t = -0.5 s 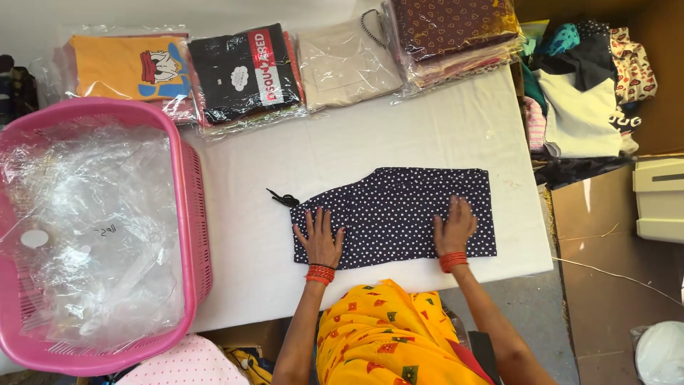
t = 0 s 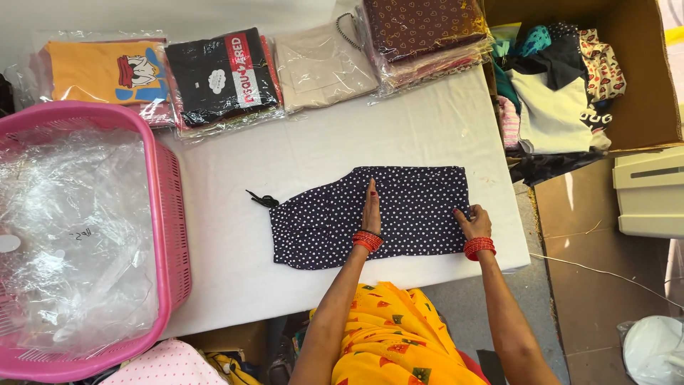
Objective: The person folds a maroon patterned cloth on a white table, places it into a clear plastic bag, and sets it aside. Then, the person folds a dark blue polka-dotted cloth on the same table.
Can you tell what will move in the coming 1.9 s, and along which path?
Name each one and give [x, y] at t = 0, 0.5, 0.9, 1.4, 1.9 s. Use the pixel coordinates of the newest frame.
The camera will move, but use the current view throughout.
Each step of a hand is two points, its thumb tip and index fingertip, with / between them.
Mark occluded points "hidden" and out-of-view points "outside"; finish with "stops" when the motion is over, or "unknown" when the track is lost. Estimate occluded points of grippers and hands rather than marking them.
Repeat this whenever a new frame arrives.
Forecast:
dark blue polka-dotted cloth: [369, 216] [360, 220] [328, 227] [322, 223] [323, 217]
left hand: [375, 194]/[369, 178] [341, 200]/[354, 186] [248, 274]/[268, 256] [271, 248]/[266, 239] [348, 198]/[359, 182]
right hand: [453, 210]/[467, 213] [417, 212]/[418, 193] [299, 245]/[297, 223] [299, 253]/[296, 234] [368, 261]/[372, 242]

